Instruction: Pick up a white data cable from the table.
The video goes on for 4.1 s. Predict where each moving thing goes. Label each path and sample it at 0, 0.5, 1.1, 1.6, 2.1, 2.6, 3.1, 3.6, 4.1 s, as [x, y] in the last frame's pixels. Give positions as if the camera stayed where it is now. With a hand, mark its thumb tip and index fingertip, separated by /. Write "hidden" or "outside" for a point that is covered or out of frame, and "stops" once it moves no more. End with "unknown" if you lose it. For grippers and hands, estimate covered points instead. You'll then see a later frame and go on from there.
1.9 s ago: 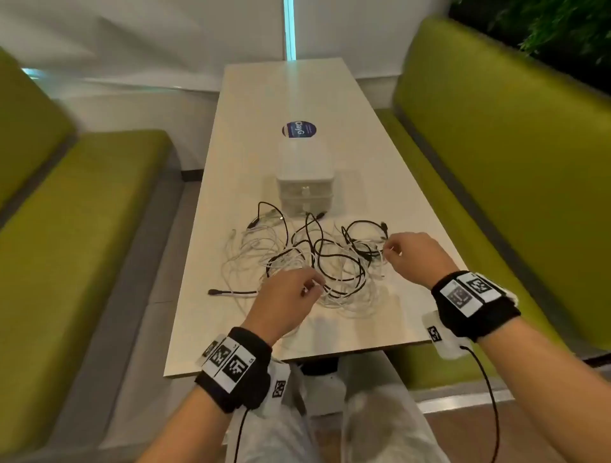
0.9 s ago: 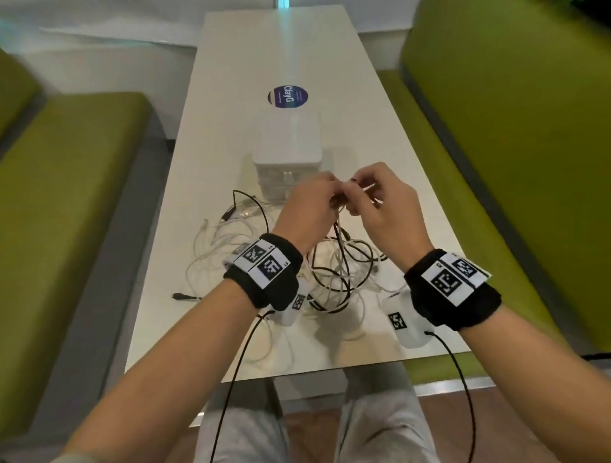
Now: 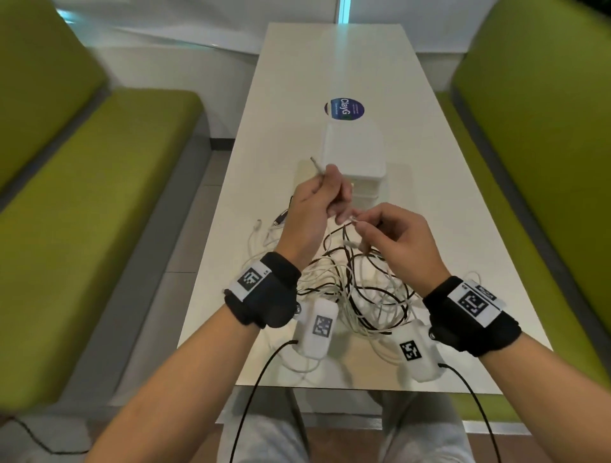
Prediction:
white data cable: [340, 202] [306, 235] [350, 238] [327, 190] [349, 229] [323, 200] [382, 210] [386, 209] [391, 205]
tangle of black and white cables: [348, 282] [334, 287] [354, 292] [360, 270] [344, 295] [349, 282] [350, 285] [359, 289] [358, 294]
left hand: [330, 167]/[347, 198] [282, 183]/[302, 220] [353, 237]/[337, 254] [293, 144]/[286, 173] [353, 228]/[334, 247] [296, 163]/[303, 190] [346, 190]/[346, 207] [357, 205]/[358, 230] [373, 192]/[370, 206]
right hand: [357, 225]/[358, 228] [351, 253]/[354, 255] [352, 245]/[371, 268] [364, 232]/[391, 256] [351, 241]/[351, 263] [357, 242]/[371, 267] [356, 241]/[362, 269] [358, 248]/[368, 274] [352, 247]/[362, 276]

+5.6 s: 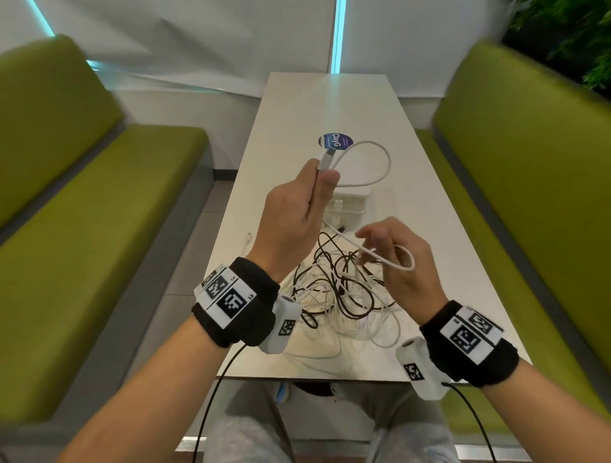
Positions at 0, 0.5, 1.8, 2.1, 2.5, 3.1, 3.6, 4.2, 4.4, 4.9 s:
white data cable: [353, 205] [362, 224] [340, 276] [327, 276] [320, 276] [285, 282] [275, 246] [234, 271] [236, 267] [305, 253]
left hand: [331, 169]/[326, 190] [343, 202]/[363, 232] [317, 204]/[334, 231] [318, 208]/[330, 237] [323, 214]/[332, 245] [294, 190]/[312, 225] [280, 209]/[296, 235] [235, 215]/[250, 237] [234, 211]/[251, 234] [306, 196]/[313, 224]
right hand: [378, 224]/[358, 236] [347, 336]/[333, 330] [376, 399]/[386, 412] [374, 370]/[385, 385] [329, 320]/[329, 289] [306, 361]/[298, 341] [291, 278]/[291, 285] [252, 275]/[258, 272] [267, 240]/[272, 245] [311, 273]/[314, 272]

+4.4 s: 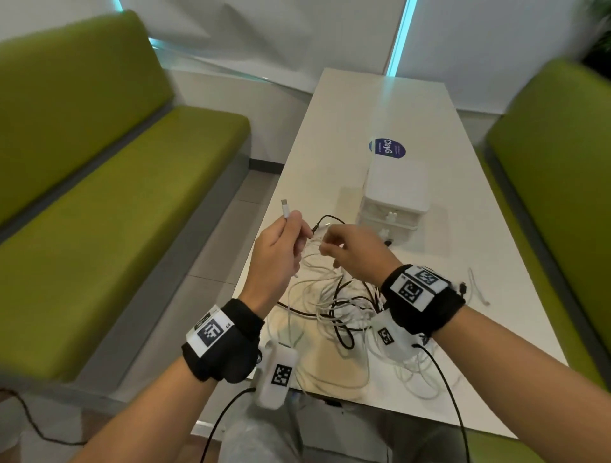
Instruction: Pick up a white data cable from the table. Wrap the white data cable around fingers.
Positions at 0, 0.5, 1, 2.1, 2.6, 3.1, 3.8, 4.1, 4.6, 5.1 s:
white data cable: [291, 272] [371, 270] [401, 294] [362, 319] [371, 283] [349, 282] [382, 305] [377, 302] [339, 268] [387, 300]
tangle of black and white cables: [358, 301] [358, 301] [358, 301] [358, 301] [389, 289] [378, 288] [383, 280] [385, 282] [383, 293] [394, 288]
left hand: [297, 212]/[311, 240] [384, 209]/[382, 240] [434, 220]/[418, 264] [387, 277]/[382, 311] [385, 260]/[381, 280] [329, 259]/[307, 282] [386, 310]/[381, 295] [361, 300]/[369, 294] [306, 246]/[318, 251] [367, 296]/[396, 269]
right hand: [319, 246]/[323, 251] [375, 293]/[377, 292] [399, 317]/[410, 336] [355, 353]/[360, 371] [374, 296]/[369, 306] [382, 295]/[407, 312] [384, 312]/[384, 315] [376, 309]/[378, 315] [384, 289]/[393, 315] [379, 304]/[385, 316]

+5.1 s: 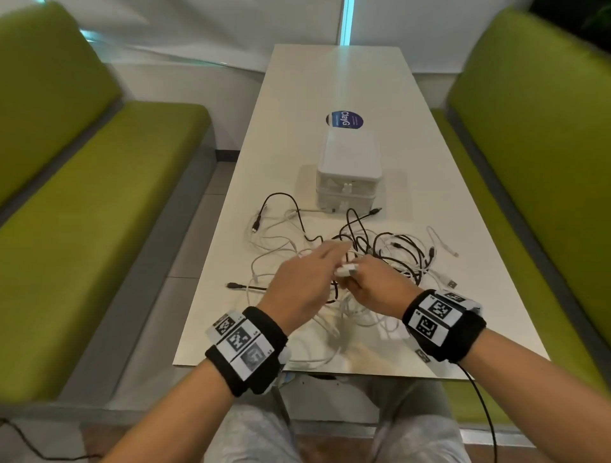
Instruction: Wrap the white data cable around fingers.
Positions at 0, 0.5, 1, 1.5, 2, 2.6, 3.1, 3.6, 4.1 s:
white data cable: [345, 270] [313, 244] [343, 270] [323, 246] [337, 268] [350, 267] [358, 254] [355, 257] [349, 255]
tangle of black and white cables: [358, 258] [354, 261] [356, 258] [353, 265] [349, 263] [343, 271] [350, 270] stops
left hand: [323, 269]/[349, 239] [288, 213]/[304, 216] [342, 270]/[353, 251] [306, 220]/[319, 239] [324, 262]/[335, 240] [336, 267]/[346, 256] [337, 260]/[337, 269] [338, 257]/[333, 269] [331, 260]/[333, 269]
right hand: [338, 275]/[346, 286] [343, 267]/[355, 281] [342, 273]/[347, 281] [334, 264]/[348, 274] [338, 261]/[329, 260] [348, 260]/[350, 254] [354, 271]/[360, 263] [346, 272]/[357, 273] [345, 266]/[352, 273]

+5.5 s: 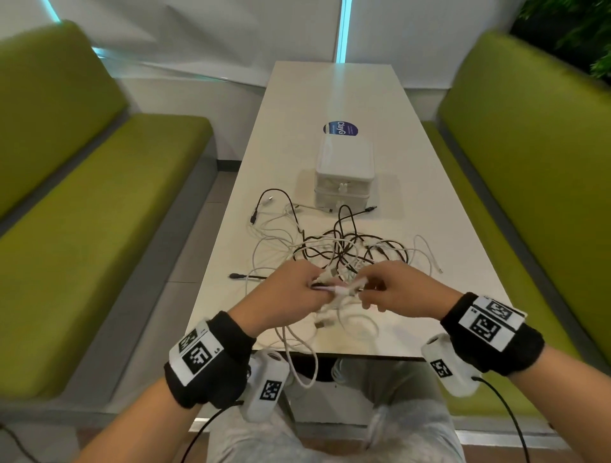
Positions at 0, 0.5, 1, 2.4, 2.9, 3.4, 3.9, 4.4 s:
white data cable: [334, 291] [331, 289] [316, 303] [264, 295] [273, 297] [286, 220] [293, 205] [299, 210]
black data cable: hidden hidden hidden [343, 241] [343, 241] [336, 206] [319, 267] [320, 278]
left hand: [342, 292]/[336, 302] [334, 242]/[349, 262] [326, 227]/[339, 262] [260, 216]/[275, 244] [284, 219]/[297, 253] [293, 205]/[319, 227] [299, 188]/[327, 205] [309, 193]/[330, 221]
right hand: [361, 294]/[352, 296] [339, 294]/[323, 315] [331, 319]/[302, 285] [307, 274]/[305, 259] [314, 267]/[316, 270] [352, 212]/[348, 214] [337, 291]/[354, 297] [312, 290]/[317, 279]

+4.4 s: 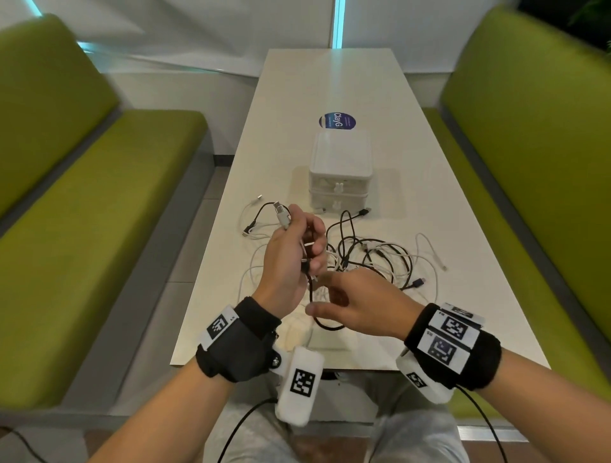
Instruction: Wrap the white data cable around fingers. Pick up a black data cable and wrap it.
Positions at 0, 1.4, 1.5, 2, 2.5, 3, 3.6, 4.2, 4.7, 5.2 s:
white data cable: [286, 221] [298, 234] [299, 238] [294, 250] [291, 254] [294, 253] [304, 271] [318, 269] [283, 269] [254, 241]
black data cable: [312, 296] [329, 298] [331, 298] [317, 299] [318, 284] [313, 275] [316, 279] [324, 278] [283, 263] [272, 240]
left hand: [297, 203]/[321, 233] [313, 221]/[349, 248] [320, 223]/[348, 254] [314, 223]/[352, 228] [323, 229]/[358, 239] [329, 235]/[363, 253] [305, 225]/[348, 275] [332, 271]/[318, 294] [282, 219]/[276, 275] [209, 180]/[234, 233]
right hand: [304, 308]/[310, 294] [313, 270]/[320, 287] [313, 270]/[324, 290] [312, 274]/[314, 284] [316, 270]/[311, 285] [313, 267]/[317, 301] [304, 286]/[317, 308] [307, 303]/[308, 306] [289, 281]/[315, 295] [305, 295]/[303, 296]

